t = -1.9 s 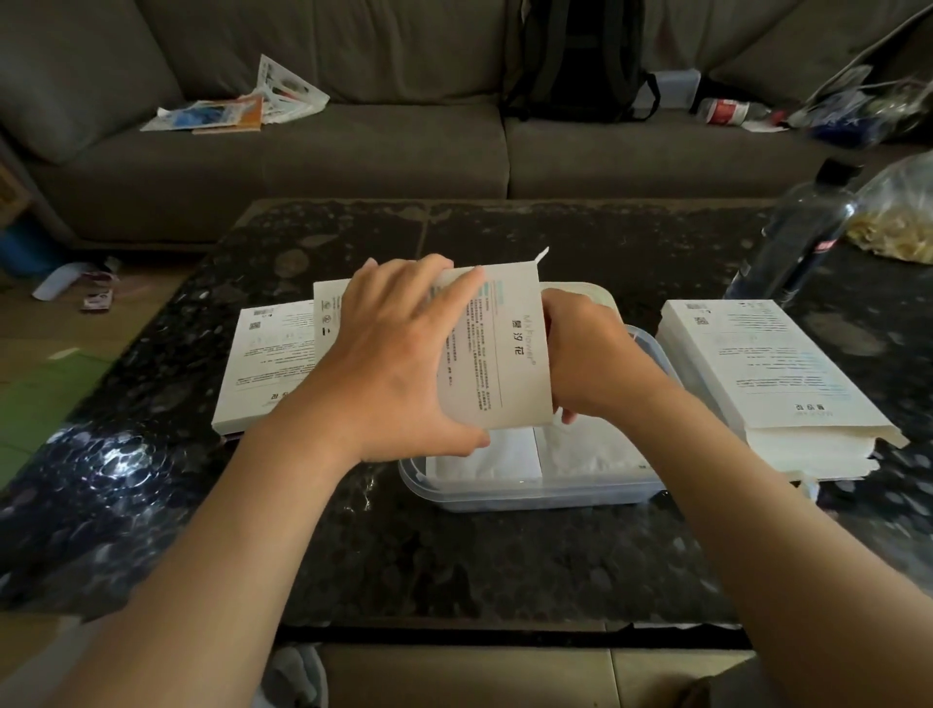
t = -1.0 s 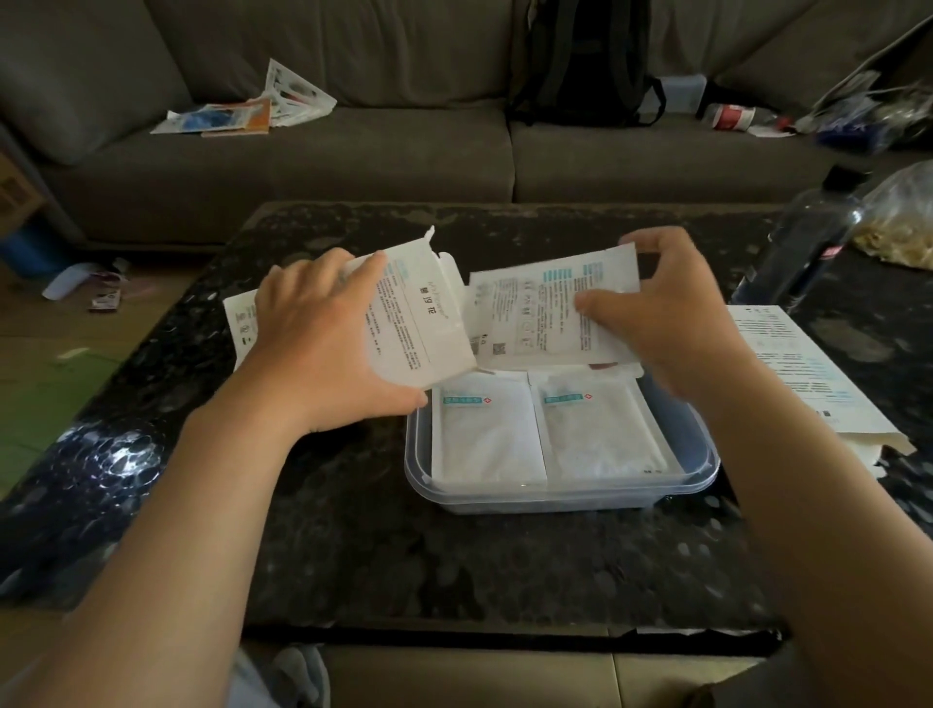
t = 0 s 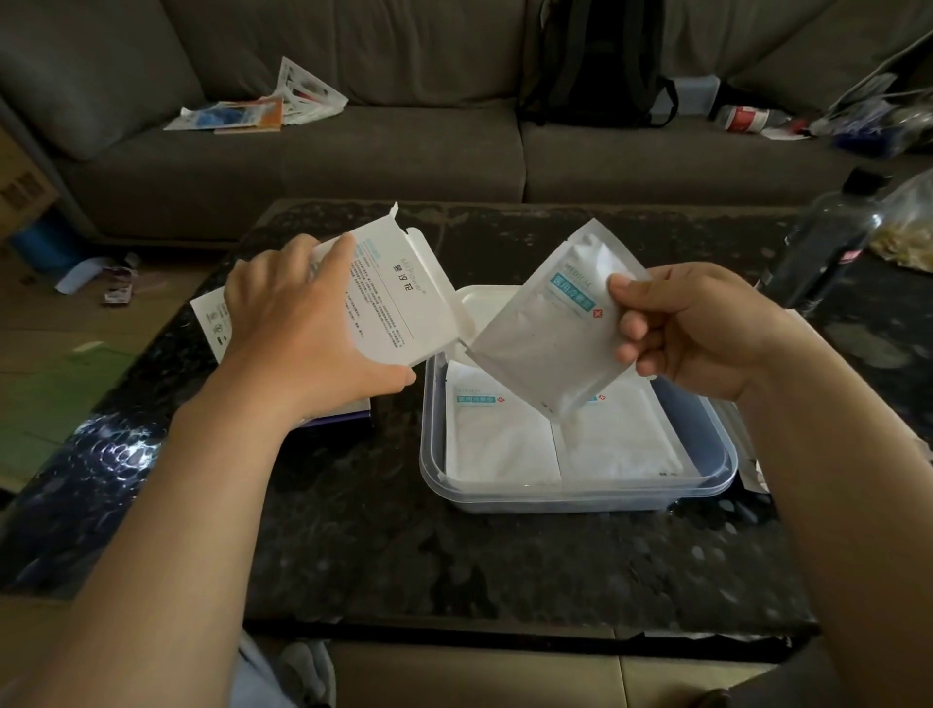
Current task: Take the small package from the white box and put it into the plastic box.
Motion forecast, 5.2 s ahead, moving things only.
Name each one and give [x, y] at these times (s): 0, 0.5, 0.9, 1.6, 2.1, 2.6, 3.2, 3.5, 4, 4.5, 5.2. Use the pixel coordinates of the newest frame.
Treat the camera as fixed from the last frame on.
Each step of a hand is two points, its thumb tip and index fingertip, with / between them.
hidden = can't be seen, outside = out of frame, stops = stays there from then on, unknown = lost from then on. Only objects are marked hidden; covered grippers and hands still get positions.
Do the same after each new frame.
white cardboard box: [328, 318] [324, 314] [324, 311] [348, 318] [369, 332] [452, 346] [467, 354] [460, 344] [617, 251] [791, 309] [781, 355]
white sachet with teal label: [558, 321] [523, 398] [504, 419] [502, 425] [511, 441] stops
left hand: [414, 373]/[350, 232] [412, 368]/[346, 236] [412, 364]/[345, 231] [434, 370]/[375, 245] [448, 397]/[401, 253] [509, 433]/[491, 266] [523, 439]/[506, 273] [520, 429]/[500, 260] [582, 367]/[559, 231] [642, 395]/[637, 320] [622, 391]/[611, 329]
right hand: [606, 285]/[594, 313] [546, 342]/[542, 367] [503, 397]/[494, 363] [499, 474]/[461, 390] [499, 447]/[481, 367] [528, 351]/[544, 327] [525, 346]/[528, 319] [561, 287]/[550, 314] [719, 265]/[716, 274] [885, 370]/[866, 354] [927, 422]/[894, 431]

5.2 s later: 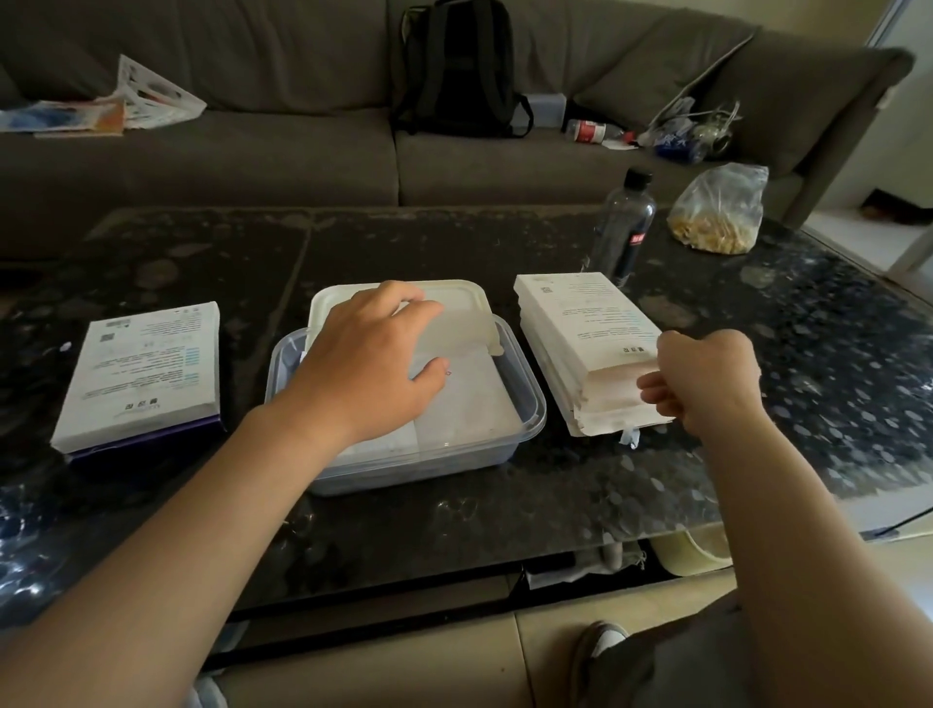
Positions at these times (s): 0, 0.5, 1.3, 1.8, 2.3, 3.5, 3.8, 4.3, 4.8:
white cardboard box: [143, 372] [143, 372] [154, 366] [172, 336] [298, 280] [268, 264] [305, 292] [303, 342] [294, 341]
left hand: [444, 359]/[435, 307] [354, 332]/[336, 276] [233, 382]/[146, 337] [235, 330]/[156, 308] [302, 275]/[318, 276] [282, 280]/[287, 237] [338, 373]/[335, 273] [347, 410]/[304, 241] [341, 407]/[297, 247]
right hand: [675, 357]/[658, 368] [516, 281]/[512, 303] [349, 312]/[359, 331] [361, 303]/[372, 316] [359, 318]/[351, 212] [361, 220]/[334, 240] [371, 279]/[359, 261] [322, 323]/[359, 258] [346, 309]/[375, 249]

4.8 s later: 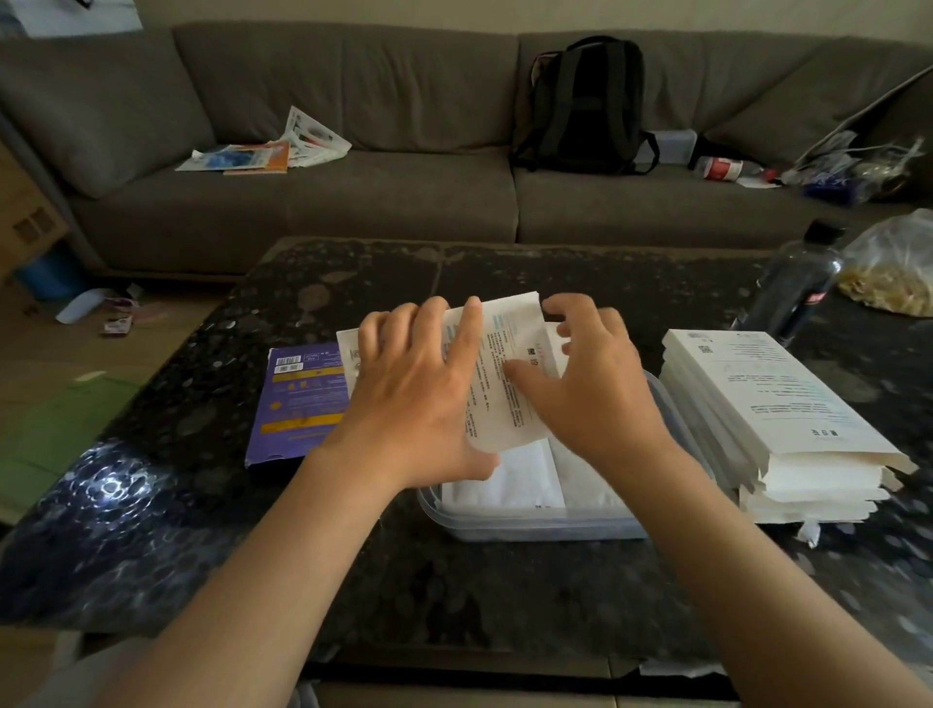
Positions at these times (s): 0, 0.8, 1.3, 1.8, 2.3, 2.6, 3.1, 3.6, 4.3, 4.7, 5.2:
left hand: [496, 457]/[474, 296] [495, 449]/[469, 310] [492, 448]/[469, 306] [490, 451]/[467, 301] [483, 458]/[459, 298] [486, 463]/[463, 301] [488, 466]/[460, 300] [492, 469]/[469, 306] [487, 471]/[464, 304] [487, 481]/[474, 317] [478, 477]/[477, 317]
right hand: [508, 357]/[540, 300] [512, 348]/[525, 356] [507, 351]/[519, 362] [536, 336]/[535, 358] [572, 339]/[565, 352] [579, 343]/[570, 347] [520, 362]/[529, 350] [540, 363]/[527, 356] [539, 366]/[531, 359] [525, 390]/[523, 381] [515, 404]/[518, 383]

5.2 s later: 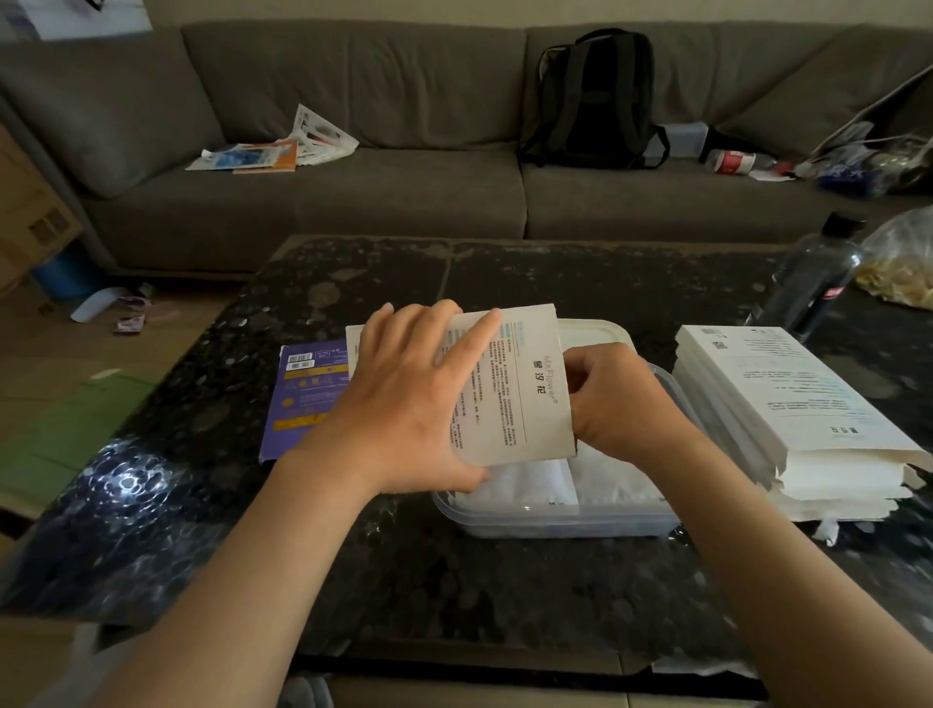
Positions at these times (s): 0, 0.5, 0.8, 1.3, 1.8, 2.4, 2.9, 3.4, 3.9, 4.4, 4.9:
white cardboard box: [461, 393] [453, 389] [442, 383] [416, 371] [402, 367] [390, 355] [405, 358] [415, 360] [417, 368] [428, 365] [430, 363]
white sachet with teal label: hidden hidden [569, 359] [593, 313] [617, 332] [611, 391] [637, 426] [622, 460] [625, 454] stops
left hand: [492, 474]/[490, 313] [486, 467]/[479, 314] [479, 460]/[463, 304] [467, 440]/[431, 288] [455, 429]/[406, 287] [449, 413]/[390, 274] [464, 420]/[406, 279] [474, 424]/[421, 283] [476, 431]/[425, 287] [487, 426]/[438, 289] [489, 424]/[439, 286]
right hand: [527, 401]/[531, 380] [540, 375]/[549, 383] [561, 352]/[580, 356] [659, 303]/[645, 292] [684, 267]/[675, 286] [633, 327]/[651, 355] [608, 351]/[633, 381] [575, 437]/[579, 366] [565, 494]/[580, 398] [537, 473]/[542, 399] [546, 474]/[555, 398]

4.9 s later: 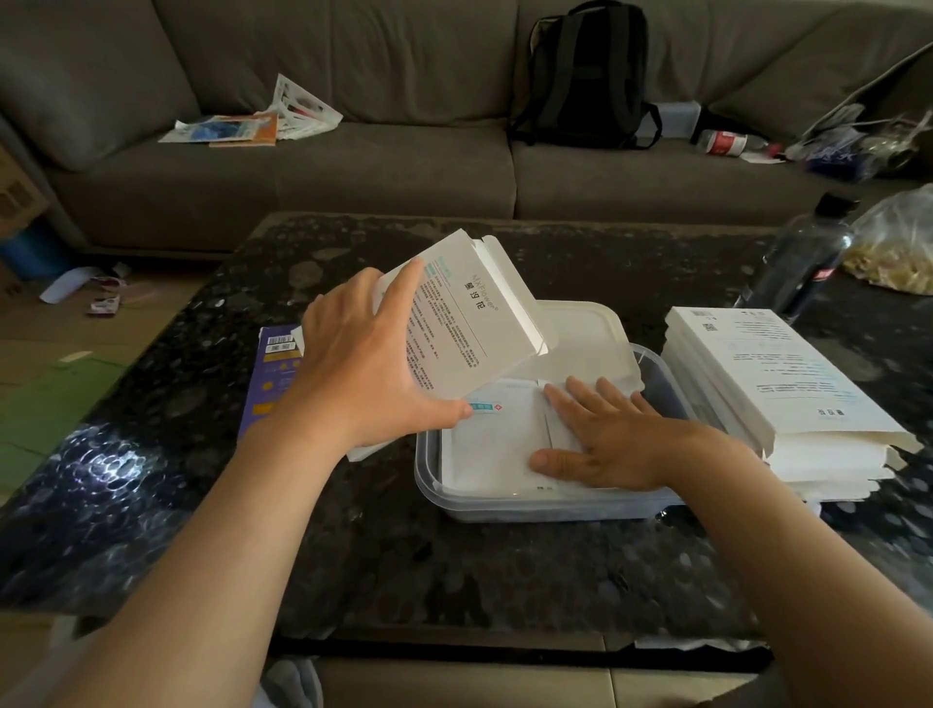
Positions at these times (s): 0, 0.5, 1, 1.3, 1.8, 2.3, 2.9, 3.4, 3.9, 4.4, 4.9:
white cardboard box: [414, 345] [410, 352] [411, 349] [423, 355] [481, 368] [475, 365] [458, 358] [404, 339] [366, 327] [362, 322] [371, 323]
white sachet with teal label: hidden hidden hidden hidden hidden hidden [592, 338] [575, 304] [580, 300] [546, 370] [496, 422]
left hand: [474, 408]/[423, 264] [469, 418]/[420, 269] [469, 415]/[423, 269] [473, 432]/[443, 277] [515, 455]/[512, 292] [509, 453]/[504, 294] [497, 440]/[482, 287] [465, 402]/[418, 259] [436, 372]/[361, 246] [438, 363]/[351, 240] [444, 365]/[361, 242]
right hand: [533, 458]/[543, 381] [528, 443]/[542, 383] [527, 433]/[540, 383] [575, 336]/[576, 340] [559, 365]/[573, 357] [542, 368]/[559, 354] [567, 333]/[574, 346] [608, 304]/[613, 309] [676, 295]/[633, 275] [578, 311]/[584, 340] [483, 385]/[495, 342]

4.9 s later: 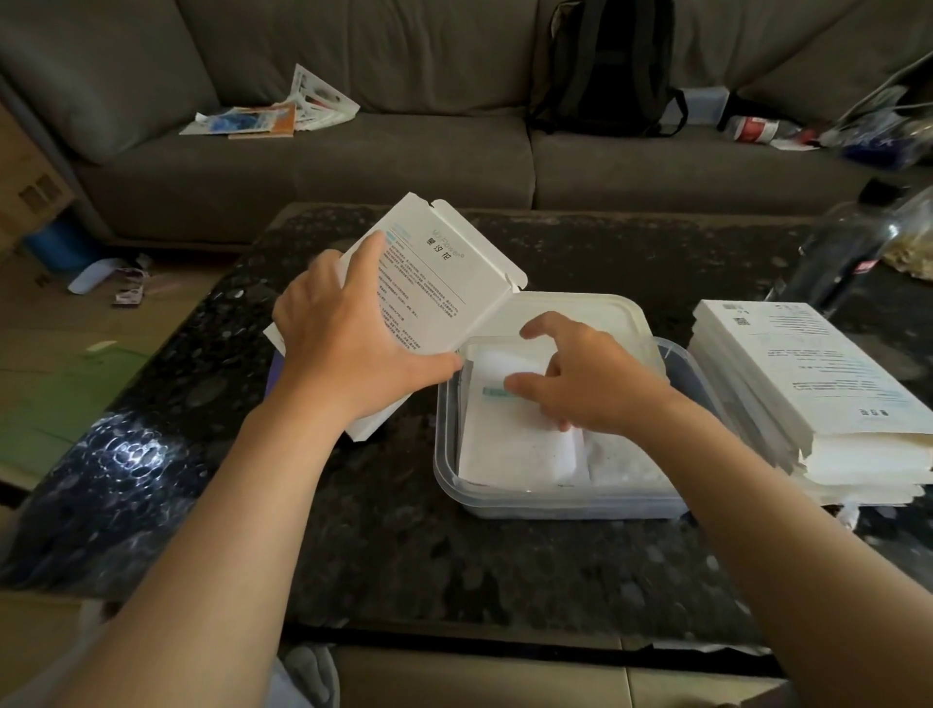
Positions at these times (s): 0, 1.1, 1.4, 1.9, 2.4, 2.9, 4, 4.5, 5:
white cardboard box: [391, 314] [401, 321] [406, 325] [447, 346] [495, 356] [461, 345] [409, 331] [418, 330] [421, 332]
white sachet with teal label: [519, 418] [517, 429] [523, 428] [544, 438] stops
white sachet with teal label: hidden hidden hidden hidden hidden [594, 324] [646, 350] [650, 393] [633, 417]
left hand: [465, 358]/[381, 231] [475, 368]/[397, 239] [476, 373]/[403, 244] [501, 424]/[469, 270] [532, 445]/[521, 283] [503, 425]/[481, 273] [472, 394]/[419, 253] [482, 395]/[428, 254] [485, 397]/[430, 255]
right hand: [503, 379]/[516, 335] [490, 477]/[471, 388] [491, 475]/[471, 385] [567, 309]/[577, 315] [568, 345]/[576, 330] [596, 297]/[607, 308] [656, 251]/[658, 278] [636, 294]/[655, 338] [615, 373]/[626, 335]

